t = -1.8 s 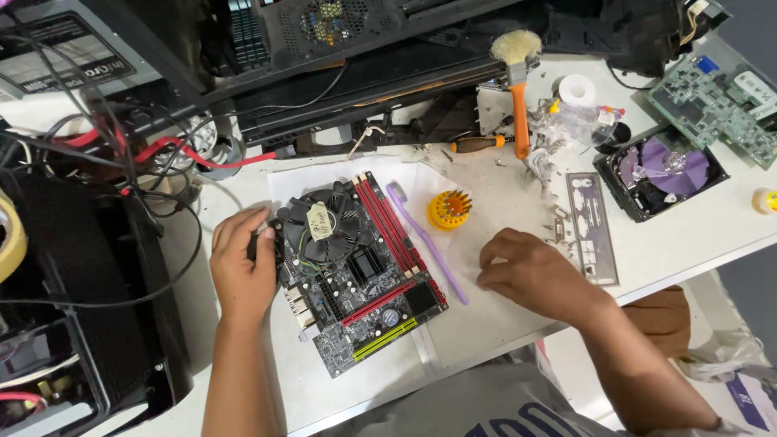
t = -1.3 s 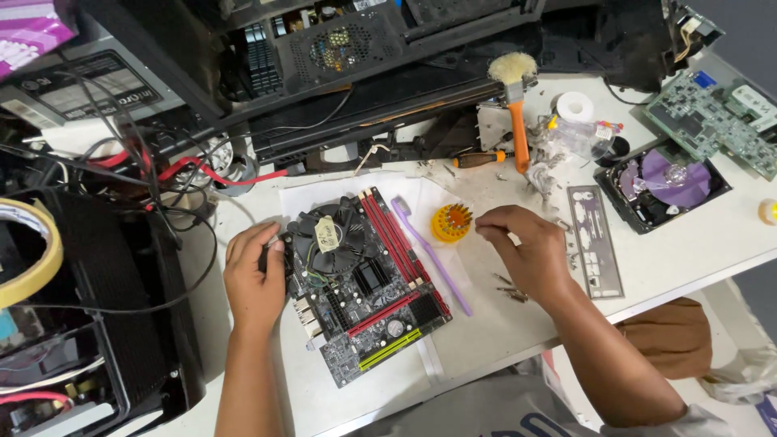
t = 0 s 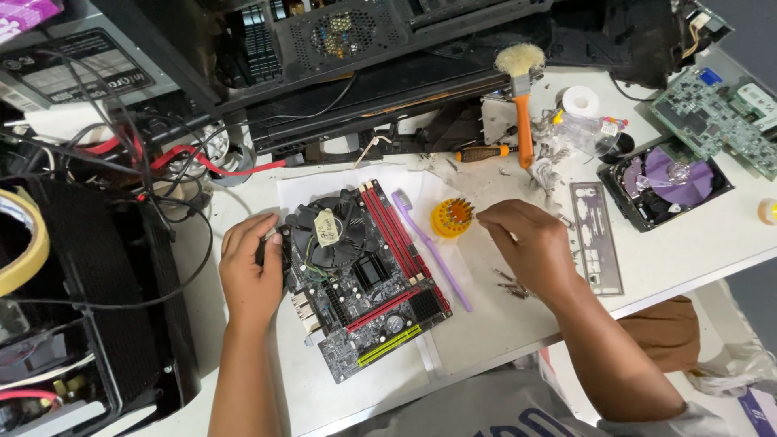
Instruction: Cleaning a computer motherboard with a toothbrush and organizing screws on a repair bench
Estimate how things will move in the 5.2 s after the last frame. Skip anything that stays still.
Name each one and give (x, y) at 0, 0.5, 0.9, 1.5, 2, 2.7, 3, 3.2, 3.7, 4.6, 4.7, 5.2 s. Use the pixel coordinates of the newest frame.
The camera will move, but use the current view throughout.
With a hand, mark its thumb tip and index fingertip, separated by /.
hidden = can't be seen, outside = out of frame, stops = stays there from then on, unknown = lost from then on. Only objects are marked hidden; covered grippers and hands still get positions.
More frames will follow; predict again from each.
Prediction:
metal screwdriver bit: hidden hidden hidden hidden (477, 236) (468, 222) (466, 220) hidden hidden hidden hidden hidden
right hand: (485, 216)/(477, 219) (563, 225)/(556, 221) (548, 252)/(544, 244) (524, 257)/(523, 253) (494, 243)/(482, 238) (487, 225)/(479, 224) (474, 223)/(468, 218) (495, 235)/(490, 233) (500, 270)/(505, 271) (476, 221)/(468, 223) (477, 221)/(469, 223) (520, 299)/(525, 290)

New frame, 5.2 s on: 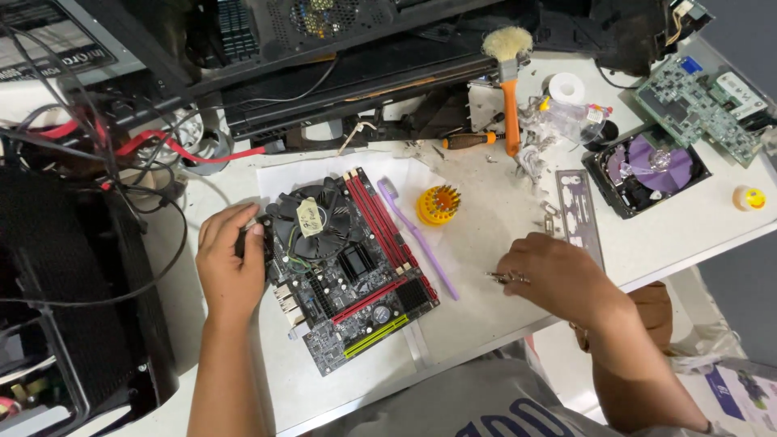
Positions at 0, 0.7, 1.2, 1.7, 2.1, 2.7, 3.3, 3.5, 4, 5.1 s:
metal screwdriver bit: hidden hidden hidden (463, 226) (445, 211) (456, 222) (442, 210) hidden hidden hidden
right hand: (506, 288)/(512, 278) (487, 264)/(484, 262) (493, 262)/(477, 253) (464, 229)/(462, 223) (456, 215)/(447, 214) (464, 223)/(464, 216) (456, 212)/(449, 213) (441, 225)/(467, 187) (448, 229)/(453, 156) (458, 219)/(449, 219)

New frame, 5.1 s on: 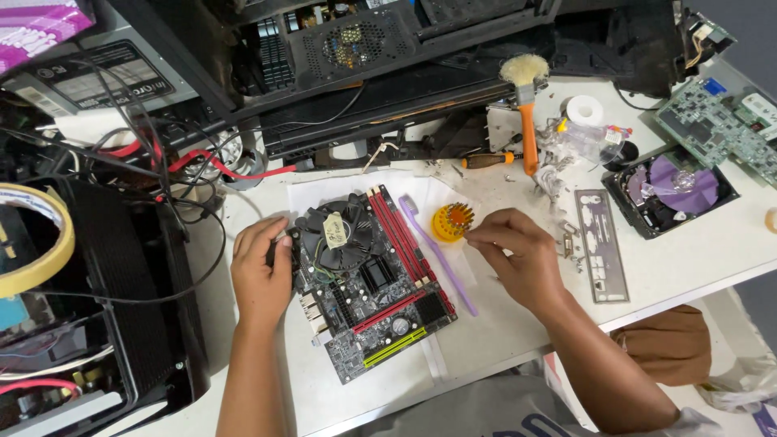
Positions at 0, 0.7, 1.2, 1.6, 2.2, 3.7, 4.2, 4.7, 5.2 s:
metal screwdriver bit: hidden hidden hidden hidden hidden (459, 259) (464, 247) (470, 235) (475, 222)
right hand: (477, 235)/(468, 235) (478, 232)/(470, 235) (501, 285)/(509, 288) (481, 256)/(473, 256) (462, 229)/(445, 231) (464, 265)/(463, 262) (448, 255)/(470, 205) (471, 242)/(439, 210) (488, 226)/(483, 219)

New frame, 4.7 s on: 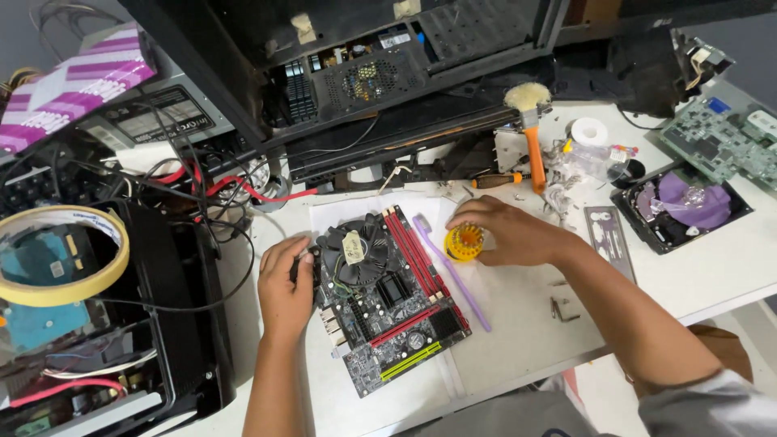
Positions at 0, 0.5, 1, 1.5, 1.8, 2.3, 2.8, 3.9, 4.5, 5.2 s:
metal screwdriver bit: hidden hidden hidden (560, 279) (540, 270) (505, 253) (477, 246) hidden hidden hidden
right hand: (482, 257)/(450, 227) (498, 241)/(493, 235) (490, 243)/(487, 241) (566, 257)/(545, 252) (562, 285)/(563, 283) (507, 258)/(502, 249) (490, 242)/(485, 245) (525, 293)/(520, 289) (531, 301)/(538, 301) (524, 284)/(518, 286)

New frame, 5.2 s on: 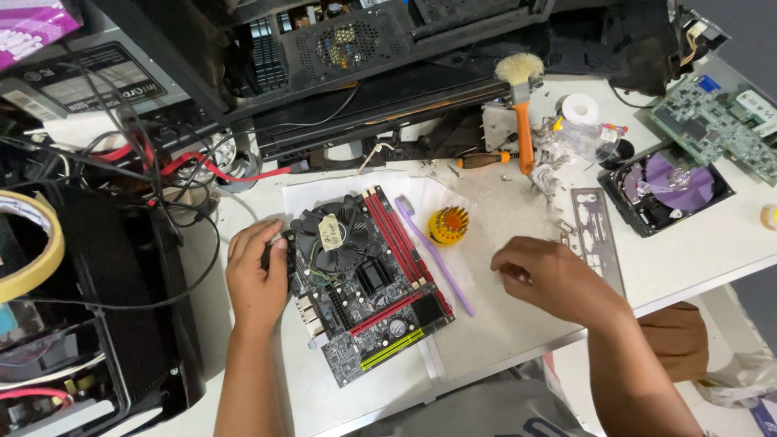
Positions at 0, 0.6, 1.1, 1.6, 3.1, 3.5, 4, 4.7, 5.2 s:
yellow screwdriver bit holder: (448, 225) (448, 225) (448, 225) (448, 225) (448, 225) (448, 225) (448, 225) (464, 229) (464, 229)
metal screwdriver bit: (495, 268) (460, 234) hidden hidden hidden hidden hidden hidden hidden
metal screwdriver bit: hidden hidden hidden hidden hidden (499, 271) hidden hidden (494, 240)
right hand: (509, 270)/(503, 273) (472, 233)/(466, 235) (485, 234)/(474, 237) (506, 273)/(505, 272) (470, 232)/(450, 234) (498, 242)/(480, 237) (497, 257)/(488, 257) (478, 254)/(464, 207) (499, 247)/(497, 237)

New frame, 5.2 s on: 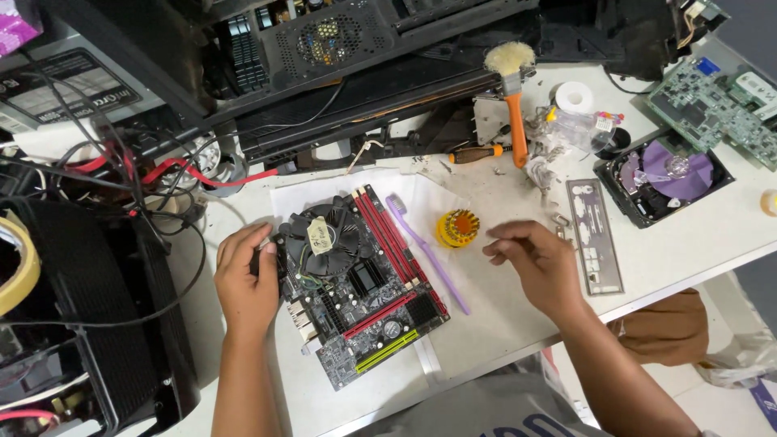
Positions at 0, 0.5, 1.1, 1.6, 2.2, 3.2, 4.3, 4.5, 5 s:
orange and black screwdriver: (476, 154) (476, 154) (476, 154) (476, 154) (476, 154) (476, 154) (498, 154) (512, 139) (562, 258)
crumpled dirty tissue: (544, 163) (544, 163) (544, 163) (577, 126) (573, 112) (662, 55) (561, 124) stops
right hand: (495, 243)/(492, 233) (486, 235)/(480, 239) (497, 246)/(488, 241) (623, 116)/(612, 106) (607, 84)/(590, 91) (668, 75)/(665, 48) (491, 163)/(494, 140) (516, 156)/(517, 132) (543, 257)/(536, 240)

